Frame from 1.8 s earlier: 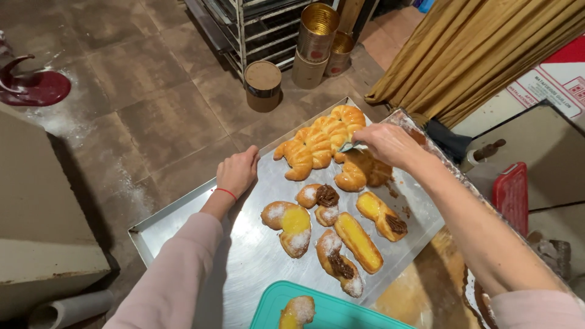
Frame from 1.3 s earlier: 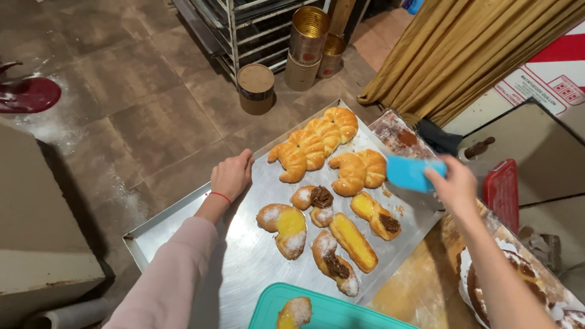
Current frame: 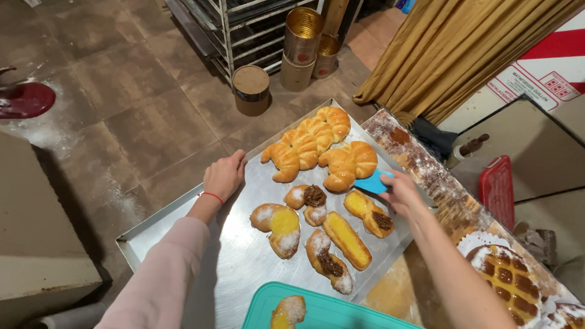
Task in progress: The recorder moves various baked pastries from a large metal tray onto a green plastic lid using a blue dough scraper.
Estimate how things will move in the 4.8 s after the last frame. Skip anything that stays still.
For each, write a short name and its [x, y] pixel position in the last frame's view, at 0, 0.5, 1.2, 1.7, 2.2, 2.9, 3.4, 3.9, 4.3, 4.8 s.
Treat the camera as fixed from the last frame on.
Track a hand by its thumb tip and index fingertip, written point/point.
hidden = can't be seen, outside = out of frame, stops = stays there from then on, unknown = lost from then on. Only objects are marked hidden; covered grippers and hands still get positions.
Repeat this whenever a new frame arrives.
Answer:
blue dough scraper: [373, 181] [385, 184] outside outside outside [380, 175] [367, 152] [357, 134] [348, 160] [336, 156]
pair of joined croissants: [349, 164] [368, 163] outside outside outside stops
left hand: [245, 161]/[242, 159] [243, 161]/[242, 161] [240, 308]/[238, 281] outside outside/[272, 286] [250, 181]/[239, 146] [254, 185]/[251, 160] [255, 185]/[246, 161] stops
right hand: [383, 175]/[380, 169] [390, 178]/[385, 171] outside outside outside [395, 178]/[395, 178] [378, 152]/[383, 153] [354, 130]/[353, 127] [358, 159]/[361, 160] [337, 153]/[341, 155]

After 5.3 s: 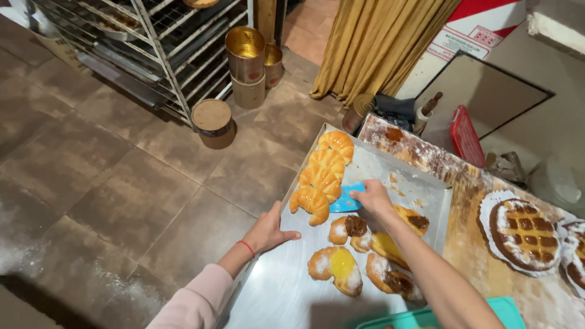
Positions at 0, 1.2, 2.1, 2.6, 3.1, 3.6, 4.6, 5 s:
blue dough scraper: [346, 198] [343, 188] [350, 171] [370, 189] [467, 318] outside outside outside
long row of joined croissants: [323, 176] [321, 172] [324, 173] [344, 184] [441, 302] outside outside outside
left hand: [301, 238]/[281, 216] [300, 238]/[280, 217] [299, 239]/[278, 217] [317, 238]/[303, 183] [376, 326]/[379, 285] outside outside outside
right hand: [352, 194]/[356, 193] [341, 184]/[338, 182] [345, 171]/[343, 164] [367, 186]/[365, 178] [458, 316]/[462, 297] outside outside outside

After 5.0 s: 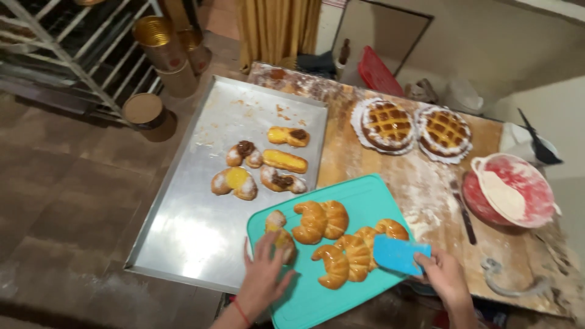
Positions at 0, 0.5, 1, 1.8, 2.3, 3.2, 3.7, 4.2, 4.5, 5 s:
blue dough scraper: [400, 255] [276, 197] [269, 197] [262, 193] [260, 182] [329, 237] [329, 312] [339, 294] [364, 283] [344, 154]
wide sugared custard pastry: [235, 182] [235, 182] [235, 182] [229, 181] [234, 184] [302, 228] [305, 287] [308, 285] [306, 280] [306, 277]
left hand: [294, 275]/[290, 246] [186, 216]/[157, 189] [192, 210]/[161, 170] [190, 208]/[163, 169] [189, 209]/[161, 170] [202, 220]/[189, 184] [280, 300]/[290, 251] [292, 294]/[297, 259] [296, 297]/[299, 250] [211, 185]/[219, 166]
right hand: [419, 257]/[415, 258] [282, 190]/[286, 192] [278, 193]/[288, 193] [270, 189]/[278, 190] [257, 182]/[260, 184] [329, 246]/[327, 240] [330, 312]/[327, 302] [350, 298]/[349, 292] [382, 290]/[378, 285] [355, 151]/[355, 150]

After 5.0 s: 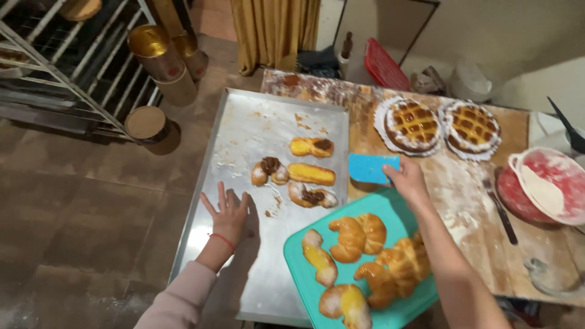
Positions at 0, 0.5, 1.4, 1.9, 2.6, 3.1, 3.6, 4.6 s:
blue dough scraper: [373, 169] [348, 133] [344, 124] [326, 121] [302, 128] [315, 123] [329, 139] [412, 200]
custard pastry with caramel tip: [312, 147] [312, 147] [312, 147] [312, 147] [315, 148] [316, 150] [319, 156] [391, 214]
left hand: [235, 214]/[242, 192] [241, 211]/[242, 190] [246, 221]/[246, 188] [249, 226]/[247, 190] [249, 222]/[248, 190] [250, 227]/[247, 188] [251, 228]/[249, 187] [255, 235]/[248, 190]
right hand: [385, 166]/[385, 165] [357, 126]/[363, 121] [351, 115]/[354, 112] [332, 113]/[332, 107] [303, 121]/[304, 115] [316, 113]/[317, 109] [327, 137]/[325, 137] [414, 198]/[409, 196]

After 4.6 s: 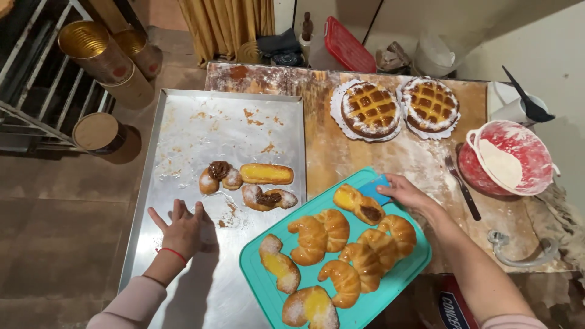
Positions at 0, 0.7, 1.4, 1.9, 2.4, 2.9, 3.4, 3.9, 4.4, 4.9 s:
blue dough scraper: [376, 190] [371, 161] [295, 141] [298, 145] [300, 162] [290, 158] [269, 157] [280, 151] [262, 154] [273, 153]
left hand: [211, 252]/[198, 204] [211, 252]/[199, 204] [203, 236]/[200, 201] [198, 234]/[197, 202] [198, 235]/[197, 203] [197, 232]/[197, 201] [201, 233]/[197, 201] [198, 228]/[196, 201] [198, 233]/[194, 200] [199, 235]/[195, 200]
right hand: [377, 188]/[372, 185] [380, 156]/[382, 152] [299, 131]/[301, 125] [303, 139]/[307, 134] [307, 155]/[311, 150] [296, 151]/[301, 139] [270, 160]/[274, 152] [280, 153]/[284, 140] [265, 151]/[264, 151] [274, 148]/[274, 146]

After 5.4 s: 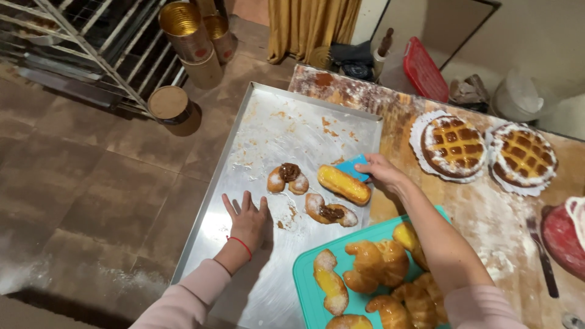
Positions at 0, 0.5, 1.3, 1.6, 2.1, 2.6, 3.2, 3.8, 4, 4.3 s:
blue dough scraper: [353, 169] [444, 240] [438, 314] [476, 285] [361, 194] [361, 192] [361, 193] [359, 195] [352, 199] [350, 197]
long custard pastry: [345, 185] [419, 244] [408, 294] stops
left hand: [258, 230]/[262, 197] [259, 230]/[261, 197] [261, 246]/[262, 198] [261, 243]/[263, 199] [258, 228]/[262, 197] [261, 232]/[263, 198] [259, 225]/[263, 197] [260, 224]/[263, 199] [262, 226]/[263, 198] [262, 230]/[263, 199]
right hand: [355, 168]/[354, 168] [449, 240]/[444, 236] outside/[450, 326] [490, 302]/[490, 301] [371, 185]/[374, 179] [370, 184]/[375, 180] [370, 185]/[373, 177] [368, 188]/[372, 181] [360, 192]/[365, 180] [358, 190]/[366, 176]

